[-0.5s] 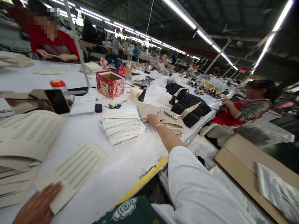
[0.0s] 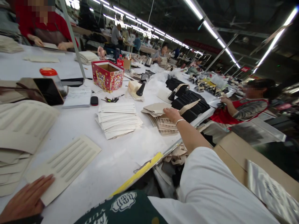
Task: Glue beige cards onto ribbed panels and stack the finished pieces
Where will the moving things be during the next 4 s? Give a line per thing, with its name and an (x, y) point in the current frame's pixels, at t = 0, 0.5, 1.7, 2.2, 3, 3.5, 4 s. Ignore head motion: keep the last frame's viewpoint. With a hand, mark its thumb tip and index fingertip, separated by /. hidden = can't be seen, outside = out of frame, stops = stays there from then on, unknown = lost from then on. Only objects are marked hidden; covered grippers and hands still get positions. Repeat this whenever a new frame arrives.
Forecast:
cream ribbed panel: hidden (65, 166) (72, 177) (84, 173) stops
cream creasing stick: hidden (163, 112) (109, 157) (120, 135) (132, 109) (135, 110) hidden
right hand: (166, 112)/(165, 111) (170, 115)/(169, 113) (116, 159)/(116, 157) unknown

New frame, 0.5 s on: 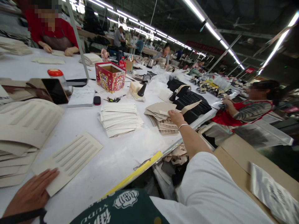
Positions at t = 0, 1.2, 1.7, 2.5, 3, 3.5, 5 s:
cream ribbed panel: (69, 162) (75, 172) (86, 169) stops
cream creasing stick: (164, 113) (109, 156) (120, 134) (132, 109) (136, 109) hidden hidden
left hand: (44, 190)/(56, 173) (77, 191)/(79, 172) (94, 118)/(94, 123) (106, 115)/(107, 114) (110, 116)/(108, 117) (104, 117)/(106, 119) (108, 102)/(105, 106)
right hand: (171, 115)/(169, 114) (117, 157)/(117, 154) unknown

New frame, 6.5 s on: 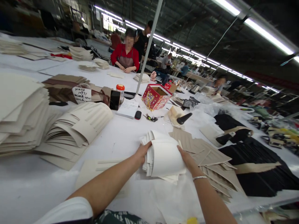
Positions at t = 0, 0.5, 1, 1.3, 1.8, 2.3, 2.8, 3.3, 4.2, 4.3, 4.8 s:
cream ribbed panel: (100, 174) (100, 174) (100, 174) (100, 174) (102, 189) (104, 190) stops
stack of white-backed cards: (162, 156) (137, 139) (125, 132) (127, 130) stops
beige card with white back: hidden hidden hidden hidden hidden (127, 139) (128, 141) (126, 142) (126, 140) (127, 141) (117, 145)
thin white backing paper: hidden hidden hidden hidden hidden (123, 145) (124, 144) (122, 145) (123, 143) (123, 144) (131, 142)
cream creasing stick: (180, 144) (171, 144) (162, 143) (156, 143) (157, 150) stops
left hand: (154, 140)/(153, 141) (129, 122)/(131, 125) unknown
right hand: (178, 146)/(175, 151) (153, 130)/(155, 138) (145, 122)/(148, 128) (155, 146)/(159, 144) (115, 196)/(117, 182) (110, 151)/(116, 147) (112, 159)/(112, 161) (112, 158)/(111, 160) (112, 157)/(112, 160) (112, 157)/(112, 159) (142, 144)/(144, 145)

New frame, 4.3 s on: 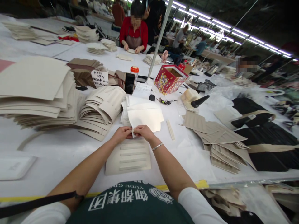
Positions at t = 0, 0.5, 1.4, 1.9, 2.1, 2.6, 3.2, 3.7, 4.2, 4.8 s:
beige card with white back: (145, 119) (138, 121) (124, 128) (126, 152) (132, 152) (135, 157) (134, 152) stops
thin white backing paper: (145, 119) (149, 117) (209, 165) stops
left hand: (135, 131)/(134, 132) (131, 125)/(129, 126) (123, 124)/(124, 123) (122, 121)/(119, 130) (121, 143)/(120, 127) (125, 168)/(122, 158) (127, 165)/(121, 152) stops
right hand: (133, 132)/(133, 134) (160, 122)/(161, 123) (172, 154)/(176, 138) (145, 158)/(142, 152) (159, 157)/(153, 146) (153, 158)/(151, 150) (154, 161)/(157, 162) (154, 162)/(155, 165) (155, 164)/(154, 165) (153, 162)/(152, 161)

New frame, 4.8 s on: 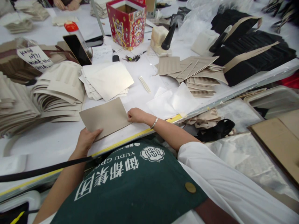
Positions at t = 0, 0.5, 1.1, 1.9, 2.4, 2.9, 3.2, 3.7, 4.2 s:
left hand: (103, 129)/(99, 125) (99, 135)/(97, 130) (98, 137)/(97, 133) (122, 134)/(126, 129) (124, 133)/(127, 128) (127, 124)/(126, 120) (126, 124)/(125, 121) (112, 123)/(114, 119) (109, 143)/(114, 135)
right hand: (130, 119)/(130, 119) (129, 121)/(131, 120) (129, 121)/(132, 122) (127, 124)/(129, 122) (124, 116)/(127, 116) (122, 107)/(123, 108) (122, 107)/(122, 107) (125, 104)/(123, 101) (119, 136)/(116, 135)

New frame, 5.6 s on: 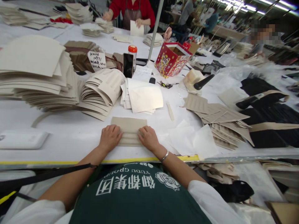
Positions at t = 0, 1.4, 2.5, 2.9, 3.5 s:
cream creasing stick: (170, 111) (170, 111) (161, 113) (147, 126) (154, 150)
left hand: (124, 133)/(121, 131) (123, 127)/(123, 121) (123, 134)/(120, 124) (123, 133)/(121, 124) (115, 131)/(118, 124)
right hand: (138, 135)/(138, 132) (144, 125)/(142, 122) (160, 119)/(162, 121) (147, 133)/(148, 123) (155, 162)/(154, 147)

